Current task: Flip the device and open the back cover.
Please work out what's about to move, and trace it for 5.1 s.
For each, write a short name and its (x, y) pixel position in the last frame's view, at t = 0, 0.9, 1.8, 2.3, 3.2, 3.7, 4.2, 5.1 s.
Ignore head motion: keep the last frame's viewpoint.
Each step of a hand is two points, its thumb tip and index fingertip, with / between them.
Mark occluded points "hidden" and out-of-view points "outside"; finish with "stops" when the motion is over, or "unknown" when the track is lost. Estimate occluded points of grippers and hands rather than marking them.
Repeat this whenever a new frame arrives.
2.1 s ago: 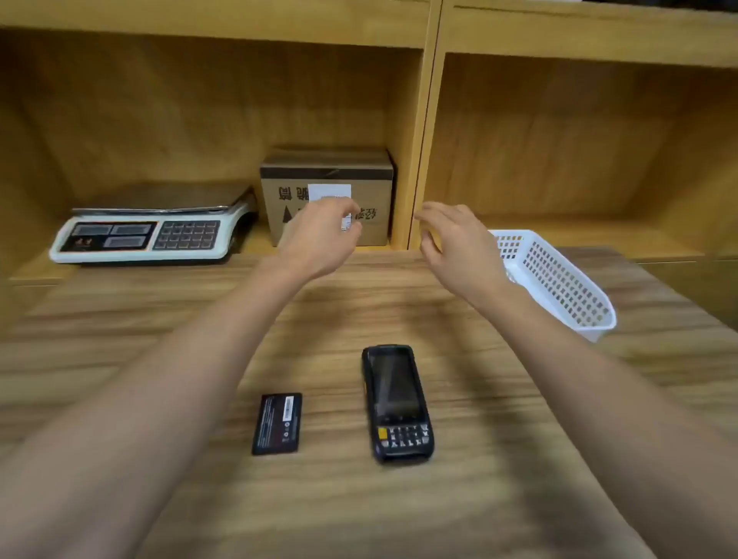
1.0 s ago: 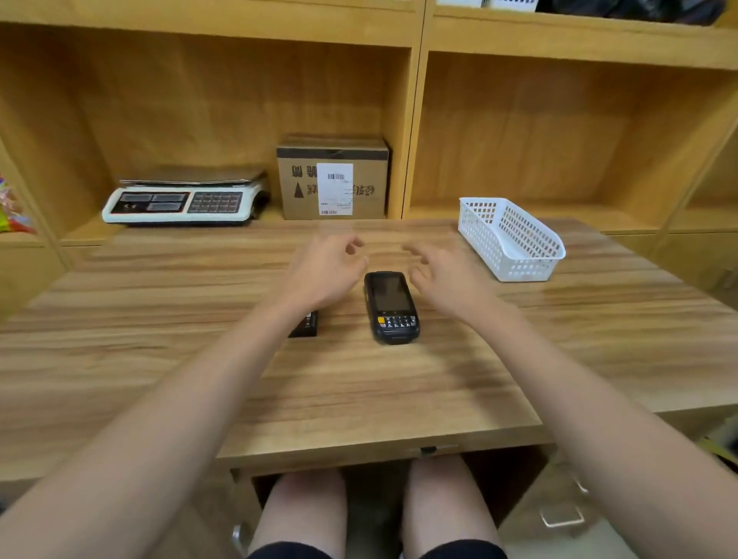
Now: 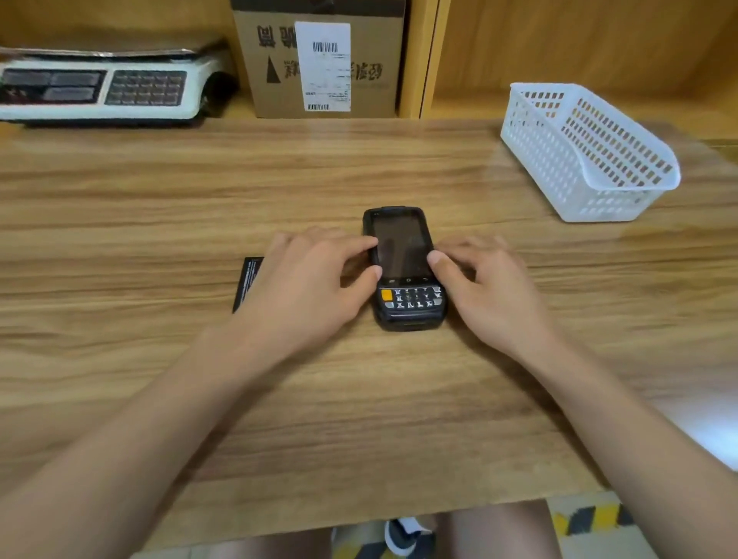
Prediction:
black handheld scanner device: (404, 267) (397, 258) (385, 265) (393, 286) stops
black plastic back cover: hidden hidden (388, 274) (396, 292) stops
left hand: (378, 267)/(376, 239) (384, 267)/(378, 247) (374, 251)/(381, 224) (378, 269)/(370, 275) (378, 233)/(384, 219) (369, 248)/(382, 224) stops
right hand: (434, 250)/(422, 262) (420, 254)/(406, 227) (374, 335)/(382, 243) (389, 355)/(388, 284) (420, 231)/(411, 207) (417, 252)/(407, 223) (413, 246)/(408, 224) (411, 244)/(403, 229)

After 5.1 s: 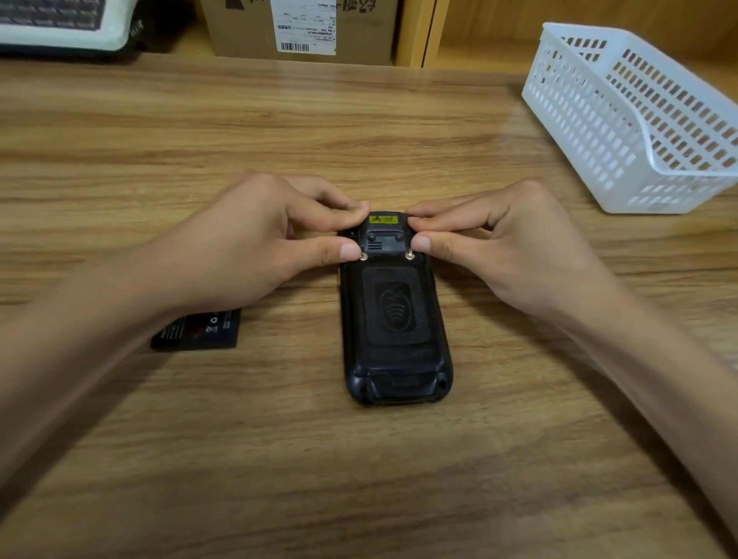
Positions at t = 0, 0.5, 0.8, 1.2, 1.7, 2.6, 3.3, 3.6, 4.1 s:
left hand: (357, 248)/(377, 215) (350, 242)/(365, 208) (354, 238)/(364, 215) (356, 236)/(360, 220) (357, 234)/(359, 223) (353, 242)/(360, 215) (358, 244)/(363, 219) (366, 261)/(369, 253) (363, 257)/(363, 259)
right hand: (414, 244)/(405, 224) (416, 246)/(408, 226) (416, 246)/(408, 218) (416, 245)/(408, 218) (417, 244)/(409, 216) (414, 243)/(409, 220) (414, 241)/(407, 222) (403, 263)/(388, 251) (404, 272)/(383, 260)

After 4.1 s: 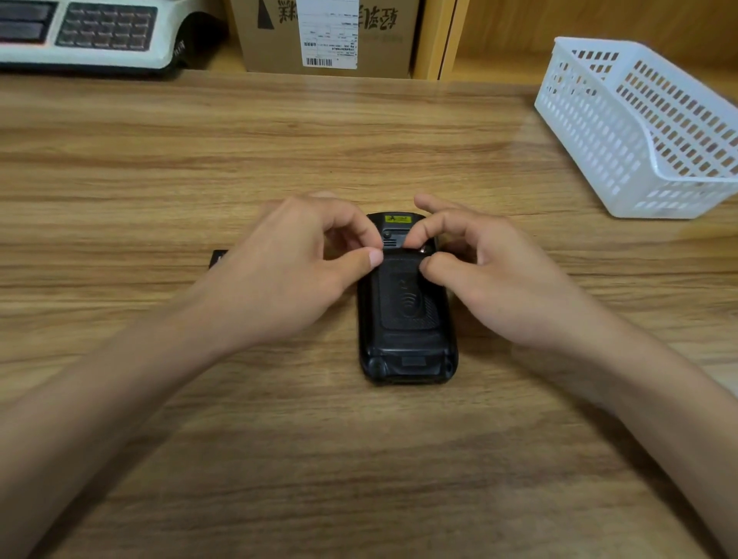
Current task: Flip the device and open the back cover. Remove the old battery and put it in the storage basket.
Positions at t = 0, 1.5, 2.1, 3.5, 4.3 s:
black plastic back cover: (407, 300) (552, 253) (590, 279) (541, 327) (529, 320)
left hand: (379, 252)/(379, 254) (537, 292)/(576, 267) (588, 257)/(603, 306) (552, 284)/(501, 303) (394, 271)/(379, 261)
right hand: (416, 266)/(397, 255) (579, 285)/(586, 252) (705, 303)/(718, 272) (619, 336)/(598, 333) (547, 308)/(542, 281)

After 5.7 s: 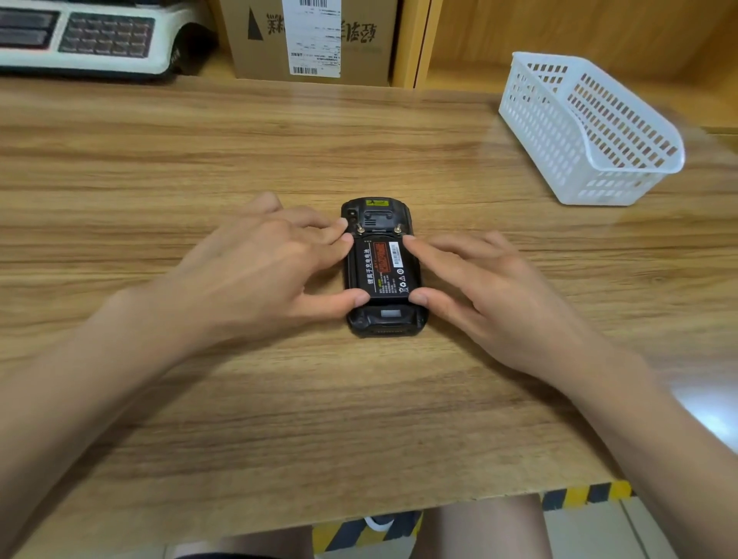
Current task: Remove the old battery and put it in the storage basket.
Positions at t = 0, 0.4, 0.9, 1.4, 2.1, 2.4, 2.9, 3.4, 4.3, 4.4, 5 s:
black battery with red label: (384, 267) (385, 257) (389, 247) (407, 237) (589, 172) (659, 146) (641, 114) (590, 143) (586, 165) stops
left hand: (363, 291)/(339, 242) (364, 263)/(363, 242) (364, 241)/(376, 230) (380, 277)/(390, 226) (537, 221)/(565, 157) (592, 200)/(621, 162) (596, 211)/(618, 193) (567, 214)/(587, 196) (574, 207)/(589, 189) (572, 204)/(588, 185) (496, 198)/(510, 143)
right hand: (415, 287)/(411, 236) (424, 258)/(414, 232) (424, 233)/(399, 232) (441, 251)/(438, 215) (592, 209)/(619, 144) (671, 172)/(689, 125) (661, 122)/(659, 100) (619, 148)/(608, 140) (612, 147)/(616, 136) (621, 129)/(617, 130) (583, 169)/(591, 118)

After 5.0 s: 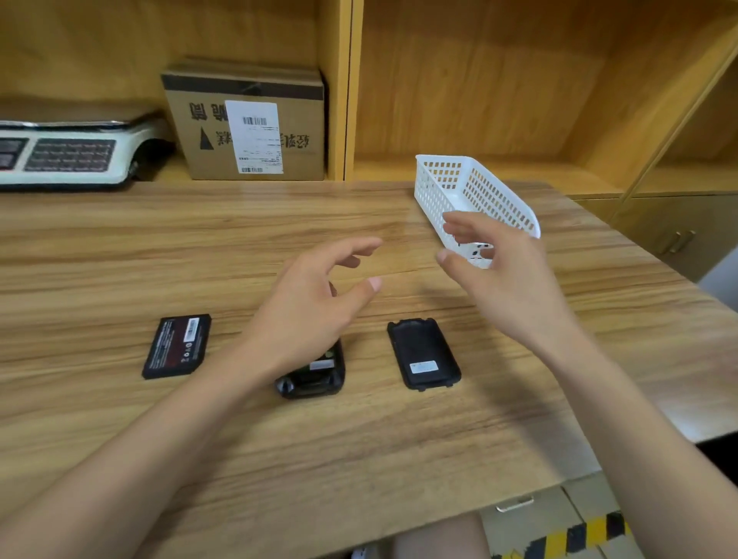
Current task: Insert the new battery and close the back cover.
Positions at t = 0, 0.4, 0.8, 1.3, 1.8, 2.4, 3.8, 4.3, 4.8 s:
black battery with dark red label: (178, 346) (178, 346) (178, 346) (179, 344) (187, 337) (251, 301) (305, 346) stops
left hand: (379, 278)/(385, 238) (271, 311)/(280, 268) (176, 340)/(182, 295) (146, 379)/(158, 343) (154, 360)/(159, 344) (224, 338)/(226, 319) (283, 370)/(288, 356) (287, 362)/(291, 352) (292, 363)/(292, 351)
right hand: (442, 252)/(444, 216) (354, 300)/(352, 254) (233, 325)/(232, 273) (174, 373)/(178, 323) (191, 354)/(196, 337) (260, 328)/(261, 296) (323, 367)/(316, 340) (320, 356)/(317, 334) (320, 354)/(320, 334)

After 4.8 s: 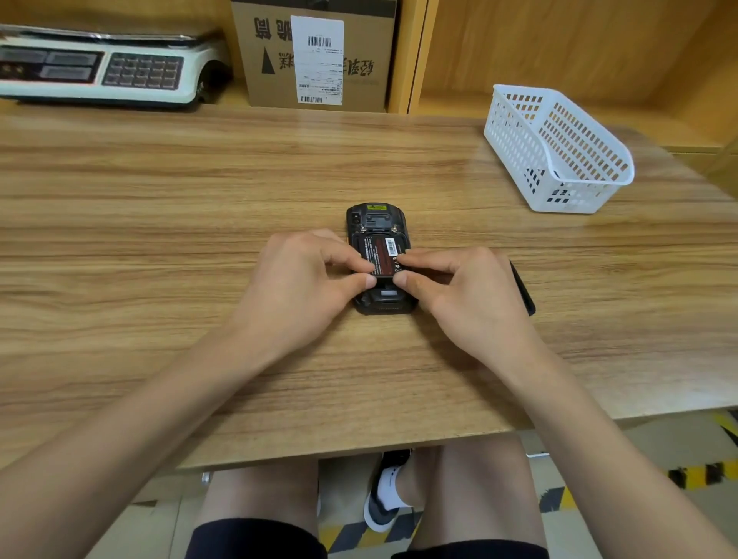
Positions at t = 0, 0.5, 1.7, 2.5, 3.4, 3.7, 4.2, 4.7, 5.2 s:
black plastic back cover: (522, 288) (522, 288) (522, 288) (487, 284) (466, 266) (463, 265) (455, 207) (396, 224) (391, 237)
left hand: (372, 277)/(373, 267) (367, 277)/(374, 268) (365, 284)/(373, 280) (493, 301)/(491, 283) (505, 256)/(473, 276) (481, 251)/(470, 273) (439, 217)/(447, 238) (366, 241)/(369, 229) (362, 256)/(363, 247)
right hand: (400, 272)/(399, 254) (401, 275)/(397, 258) (405, 276)/(395, 271) (539, 303)/(534, 294) (518, 298)/(505, 258) (509, 294)/(505, 244) (485, 235)/(494, 202) (420, 238)/(421, 221) (414, 245)/(412, 228)

